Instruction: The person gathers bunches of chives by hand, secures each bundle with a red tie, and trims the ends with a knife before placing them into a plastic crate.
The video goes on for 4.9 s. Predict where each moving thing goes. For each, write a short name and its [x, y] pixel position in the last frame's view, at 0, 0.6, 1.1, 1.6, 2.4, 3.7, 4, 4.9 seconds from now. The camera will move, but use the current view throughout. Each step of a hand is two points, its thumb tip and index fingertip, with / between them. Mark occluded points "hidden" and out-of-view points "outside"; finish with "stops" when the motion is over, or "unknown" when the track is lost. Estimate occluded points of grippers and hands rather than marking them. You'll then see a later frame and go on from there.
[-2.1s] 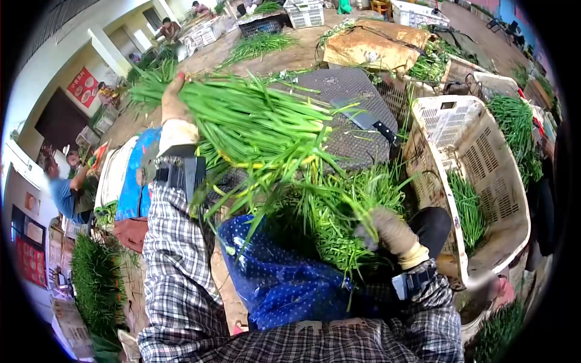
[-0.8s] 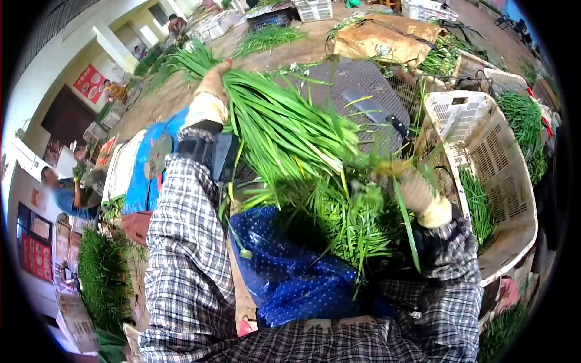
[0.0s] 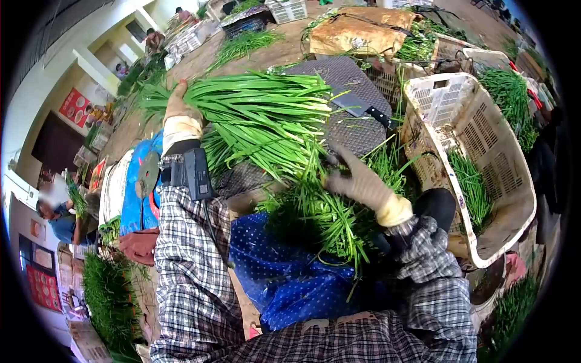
large bunch of green chives: [243, 111] [240, 132] [234, 125] [238, 127] [216, 131] [229, 129] [219, 139] [208, 118]
left hand: [179, 79]/[197, 83] [181, 96]/[196, 97] [170, 92]/[185, 93] [180, 86]/[193, 87] [153, 97]/[169, 99] [163, 83]/[174, 83] [159, 99]/[169, 101] [146, 86]/[160, 86]
right hand: [327, 191]/[328, 153] [321, 237]/[318, 233] [300, 138]/[295, 129] [295, 161]/[283, 146] [361, 228]/[359, 210] [304, 181]/[287, 170] [321, 194]/[313, 177] [321, 222]/[314, 213]

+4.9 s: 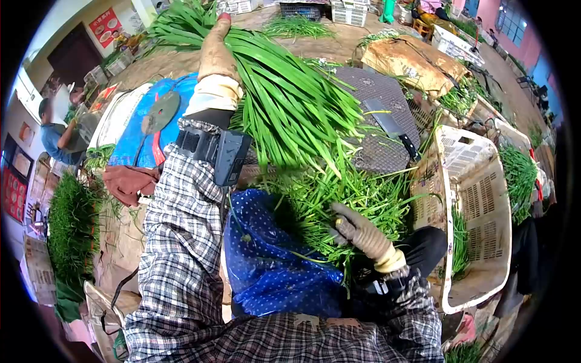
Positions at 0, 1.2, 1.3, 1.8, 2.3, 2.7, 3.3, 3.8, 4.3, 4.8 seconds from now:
large bunch of green chives: [271, 80] [275, 93] [272, 94] [266, 101] [297, 113] [294, 96] [319, 74] [299, 81] [321, 73] [294, 80]
left hand: [221, 19]/[234, 26] [232, 25]/[246, 34] [229, 25]/[246, 34] [223, 24]/[235, 34] [260, 29]/[275, 41] [251, 23]/[264, 30] [273, 4]/[277, 14] [271, 4]/[260, 17] [275, 2]/[262, 16] [250, 15]/[249, 21]
right hand: [341, 222]/[332, 211] [351, 230]/[351, 224] [364, 214]/[369, 187] [371, 215]/[374, 216] [389, 168]/[351, 158] [385, 208]/[375, 223] [350, 156]/[345, 142] [379, 194]/[374, 191] [352, 138]/[371, 99] [375, 214]/[375, 202]

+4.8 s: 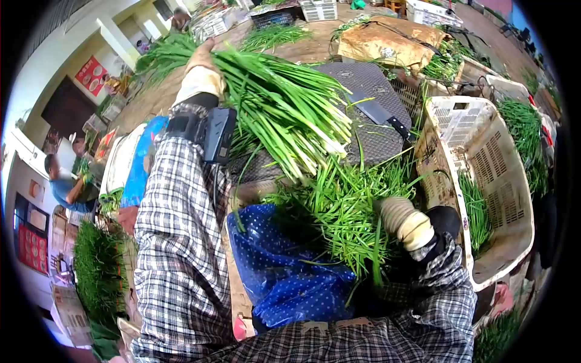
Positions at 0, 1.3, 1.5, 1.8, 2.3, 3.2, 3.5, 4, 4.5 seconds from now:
large bunch of green chives: [266, 93] [285, 99] [277, 92] [288, 92] [283, 93] [328, 88] [329, 87] [334, 88] [312, 118]
left hand: [208, 43]/[210, 49] [252, 30]/[237, 40] [238, 32]/[222, 46] [254, 30]/[235, 43] [244, 31]/[235, 48] [302, 51]/[292, 58] [304, 52]/[297, 56] [307, 48]/[305, 50] [268, 73]/[256, 80]
right hand: [374, 206]/[372, 193] [377, 192]/[369, 181] [377, 222]/[375, 211] [327, 158]/[328, 131] [341, 208]/[330, 193] [356, 142]/[349, 156] [365, 152]/[353, 156] [361, 169]/[347, 164] [367, 171]/[361, 178]

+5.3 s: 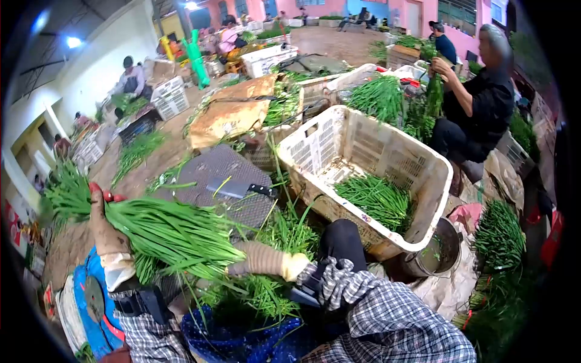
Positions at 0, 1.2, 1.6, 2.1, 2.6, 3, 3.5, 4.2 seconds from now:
large bunch of green chives: [159, 229] [135, 252] [146, 245] [151, 252] [155, 277] [119, 276] [109, 292] [108, 321]
left hand: [91, 186]/[103, 197] [57, 211]/[68, 204] [65, 202]/[76, 196] [89, 203]/[98, 202] [86, 235]/[97, 234] [63, 243]/[69, 244] [49, 266]/[56, 270] [47, 299]/[54, 297]
right hand: [231, 273]/[227, 247] [263, 269]/[264, 270] [234, 246]/[222, 234] [231, 286]/[219, 269] [245, 304]/[239, 299] [227, 254]/[217, 241] [263, 307]/[252, 298] [144, 298]/[137, 277]

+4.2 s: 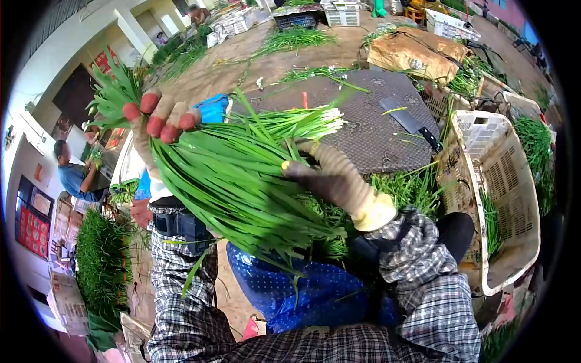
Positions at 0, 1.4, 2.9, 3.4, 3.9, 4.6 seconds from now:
large bunch of green chives: [218, 172] [270, 125] [293, 114] [292, 100] [291, 97] [297, 108]
left hand: [125, 109]/[144, 108] [195, 55]/[205, 58] [243, 36]/[254, 52] [233, 37]/[242, 46] [224, 38]/[240, 45] [228, 39]/[246, 51]
right hand: [291, 166]/[296, 138] [389, 209]/[391, 192] [366, 182]/[370, 179] [351, 224]/[350, 224] [338, 200]/[341, 189] [379, 173]/[377, 168]

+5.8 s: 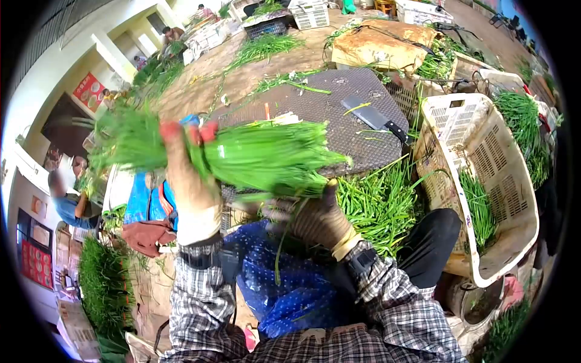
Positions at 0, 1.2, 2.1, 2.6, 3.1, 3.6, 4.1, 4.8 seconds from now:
large bunch of green chives: [241, 156] [271, 248] [324, 246] [323, 238] [306, 249] [307, 255] [307, 261] [310, 260]
left hand: [165, 128]/[184, 129] [270, 260]/[257, 209] [316, 242]/[310, 223] [337, 276]/[327, 234] [304, 274]/[301, 231] [308, 288]/[294, 241] [311, 288]/[293, 242] [313, 288]/[324, 271]
right hand: [339, 181]/[278, 184] [298, 234]/[282, 226] [347, 257]/[339, 228] [343, 228]/[325, 220] [359, 203]/[370, 178] [321, 197]/[326, 195] [308, 236]/[305, 230] [329, 192]/[325, 199]

